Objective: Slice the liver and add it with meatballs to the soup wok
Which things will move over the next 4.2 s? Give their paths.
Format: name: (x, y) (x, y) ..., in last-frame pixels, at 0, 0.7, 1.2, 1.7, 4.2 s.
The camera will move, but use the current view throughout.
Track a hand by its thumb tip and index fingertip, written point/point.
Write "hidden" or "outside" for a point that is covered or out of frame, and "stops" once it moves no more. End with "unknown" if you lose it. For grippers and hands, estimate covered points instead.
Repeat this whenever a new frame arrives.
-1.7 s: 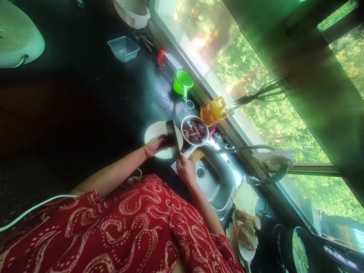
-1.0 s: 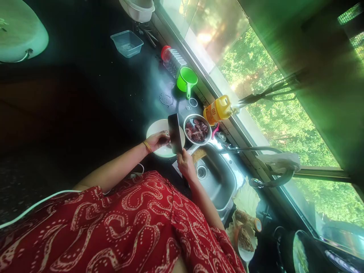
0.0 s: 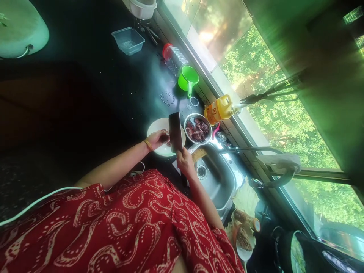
steel cleaver: (176, 133) (173, 130) (172, 132) (170, 130) (208, 174)
left hand: (169, 133)/(168, 131) (167, 132)/(168, 131) (167, 131)/(168, 131) (166, 130)/(169, 131) (162, 137)/(163, 134)
right hand: (179, 151)/(176, 153) (175, 147)/(172, 149) (175, 150)/(173, 152) (174, 146)/(174, 150) (202, 186)/(202, 191)

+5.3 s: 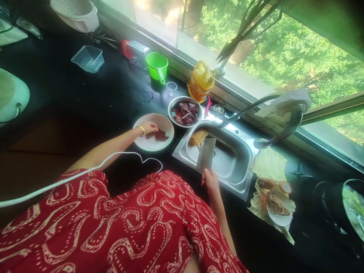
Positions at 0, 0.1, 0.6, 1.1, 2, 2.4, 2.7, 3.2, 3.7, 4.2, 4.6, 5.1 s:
steel cleaver: (206, 155) (207, 155) (230, 156) (243, 167) (240, 161) (251, 160) (232, 155) (232, 154) (238, 148) (233, 146) (225, 157) (221, 159)
dark red liver slice: (152, 133) (154, 130) (217, 132) (227, 138) (247, 150) (236, 149) (236, 150) (232, 149) (228, 148) (207, 142) (151, 131) hidden
left hand: (161, 130)/(157, 131) (163, 126)/(160, 126) (217, 135)/(220, 132) unknown
right hand: (204, 168)/(206, 173) (205, 169)/(206, 173) (231, 177)/(231, 169) (242, 168)/(241, 164) (248, 171)/(243, 167) (254, 181)/(252, 175) (245, 176)/(241, 169) (244, 173)/(241, 166) (246, 165)/(244, 159) (239, 157)/(236, 151) (231, 168)/(230, 163) (229, 173)/(227, 167)

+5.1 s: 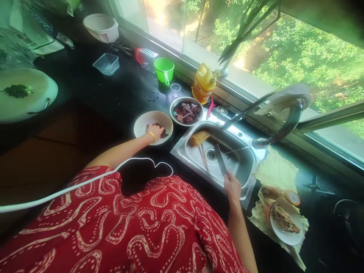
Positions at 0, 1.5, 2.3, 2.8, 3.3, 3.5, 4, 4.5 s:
steel cleaver: (220, 160) (243, 163) (229, 147) (232, 143) (235, 142) (238, 143) (241, 154) (229, 147)
dark red liver slice: (162, 132) (220, 143) (228, 145) (229, 147) (231, 148) (231, 148) (230, 143) (161, 122)
left hand: (164, 136)/(163, 133) (218, 138)/(224, 140) (228, 144)/(232, 141) (232, 144)/(240, 140) (237, 146)/(240, 140) (234, 144)/(238, 142) (229, 138)/(235, 138) (168, 123)/(167, 124)
right hand: (227, 175)/(226, 170) (246, 179)/(242, 172) (233, 173)/(231, 165) (233, 168)/(233, 159) (232, 166)/(233, 157) (235, 165)/(236, 156) (241, 166)/(242, 158) (234, 161)/(233, 155)

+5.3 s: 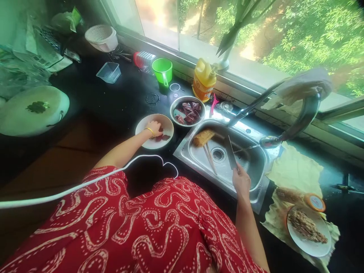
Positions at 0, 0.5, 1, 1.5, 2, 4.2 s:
dark red liver slice: hidden hidden (157, 131) (203, 135) (237, 147) (155, 132)
left hand: (162, 133)/(160, 128) (158, 134)/(160, 134) (160, 131)/(159, 131) (204, 133)/(206, 132) (245, 154)/(242, 151) (155, 134)/(159, 129)
right hand: (235, 169)/(236, 163) (236, 169)/(237, 164) (237, 170)/(238, 165) (244, 173)/(243, 165) (242, 175)/(238, 164) (234, 170)/(236, 165)

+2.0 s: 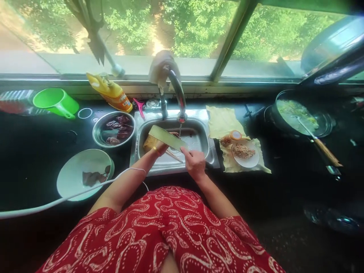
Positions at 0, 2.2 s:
steel cleaver: (167, 138) (178, 141)
dark red liver slice: (170, 136) (92, 174)
left hand: (177, 138)/(178, 136) (93, 177)/(95, 168)

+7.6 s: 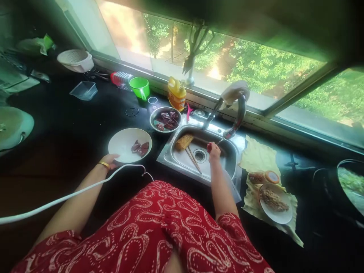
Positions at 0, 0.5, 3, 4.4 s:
large white bowl: (150, 137) (122, 140) (129, 139) (129, 139)
right hand: (213, 143)/(209, 144) (231, 199)/(235, 196) (225, 146)/(218, 141) (235, 212)/(238, 200)

